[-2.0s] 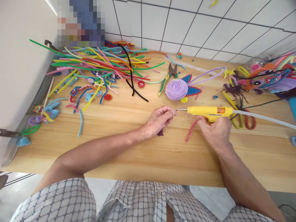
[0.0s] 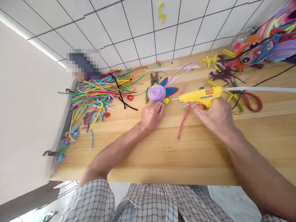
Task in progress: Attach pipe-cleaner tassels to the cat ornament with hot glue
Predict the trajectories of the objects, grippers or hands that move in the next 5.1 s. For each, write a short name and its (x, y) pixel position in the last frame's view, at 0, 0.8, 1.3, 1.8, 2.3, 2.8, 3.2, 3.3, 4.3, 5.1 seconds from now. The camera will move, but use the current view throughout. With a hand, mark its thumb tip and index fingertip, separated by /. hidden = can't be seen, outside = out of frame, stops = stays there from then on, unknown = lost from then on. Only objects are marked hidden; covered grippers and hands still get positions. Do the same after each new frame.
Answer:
yellow hot glue gun: (202, 96) (202, 96) (191, 100) (187, 100) (189, 100) (188, 100) (189, 100) (188, 100) (195, 98) (230, 82)
right hand: (193, 105)/(201, 107) (193, 104)/(202, 107) (188, 106)/(190, 102) (186, 107)/(188, 103) (187, 107)/(191, 103) (187, 107)/(190, 103) (187, 107)/(191, 103) (187, 107)/(190, 103) (190, 104)/(194, 102) (215, 91)/(218, 93)

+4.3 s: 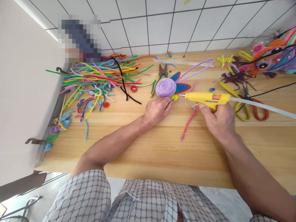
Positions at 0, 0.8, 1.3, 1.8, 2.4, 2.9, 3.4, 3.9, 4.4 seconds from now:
yellow hot glue gun: (208, 99) (254, 85) (290, 97) outside outside stops
purple coiled cat ornament: (166, 88) (166, 88) (166, 89) (167, 88) (168, 87) (167, 89) (172, 92) stops
dark purple tassel: (168, 104) (169, 102) (161, 108) stops
left hand: (170, 102)/(169, 104) (175, 102)/(168, 104) (162, 88)/(162, 86) (162, 90)/(164, 80) (161, 88)/(163, 79) (160, 88)/(163, 80) (164, 90)/(166, 87) (148, 80)/(156, 85) (154, 87)/(159, 84)
right hand: (199, 105)/(203, 103) (232, 94)/(233, 97) unknown

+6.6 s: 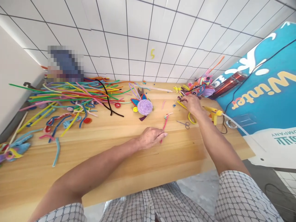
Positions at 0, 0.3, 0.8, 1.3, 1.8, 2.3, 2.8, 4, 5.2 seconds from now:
dark purple tassel: hidden hidden hidden hidden hidden (178, 100) (208, 75) (158, 153) (147, 160)
left hand: (167, 135)/(161, 141) (167, 135)/(161, 140) (167, 133)/(161, 139) (167, 133)/(161, 138) (168, 133)/(161, 138) (168, 133)/(161, 139) (167, 133)/(161, 139) (174, 141)/(165, 142) (166, 142)/(159, 143)
right hand: (184, 101)/(181, 100) (179, 100)/(177, 101) (179, 101)/(177, 102) (179, 99)/(179, 100) (180, 96)/(179, 98) (176, 100)/(177, 102) (208, 74)/(204, 70) (173, 137)/(168, 131) (169, 138)/(168, 136)

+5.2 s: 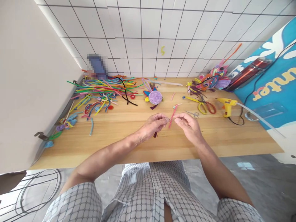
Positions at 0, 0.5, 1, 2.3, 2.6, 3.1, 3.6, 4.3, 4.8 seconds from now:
yellow hot glue gun: (228, 104) (228, 104) hidden (176, 109) stops
dark purple tassel: (155, 134) (154, 133) (150, 124) (149, 127) stops
left hand: (172, 120)/(166, 122) (165, 119)/(160, 121) (160, 106)/(155, 110) (153, 110)/(151, 114) stops
right hand: (175, 119)/(175, 119) (230, 116)/(238, 115) unknown

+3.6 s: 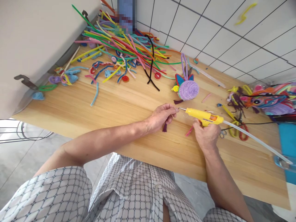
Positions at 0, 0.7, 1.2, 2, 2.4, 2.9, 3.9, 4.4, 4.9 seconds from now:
yellow hot glue gun: (204, 117) (204, 117) (204, 117) (204, 117) (205, 117) (208, 118) (208, 118) (207, 118) (218, 119)

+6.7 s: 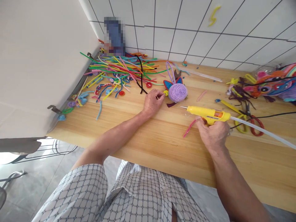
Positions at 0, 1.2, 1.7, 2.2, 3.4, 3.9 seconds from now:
yellow hot glue gun: (208, 114) (179, 99) (177, 97) (178, 98) (179, 99) (180, 99)
dark purple tassel: (158, 97) (163, 96) (164, 95) (164, 95) (163, 93) (163, 93)
left hand: (163, 95)/(162, 98) (164, 96)/(165, 99) (164, 96)/(166, 98) (164, 97)/(166, 98) (165, 94)/(168, 93) (165, 93)/(168, 92)
right hand: (198, 117)/(201, 118) (178, 107)/(182, 107) (178, 105)/(181, 104) (178, 106)/(181, 105) (179, 106)/(182, 106) (180, 108)/(183, 107)

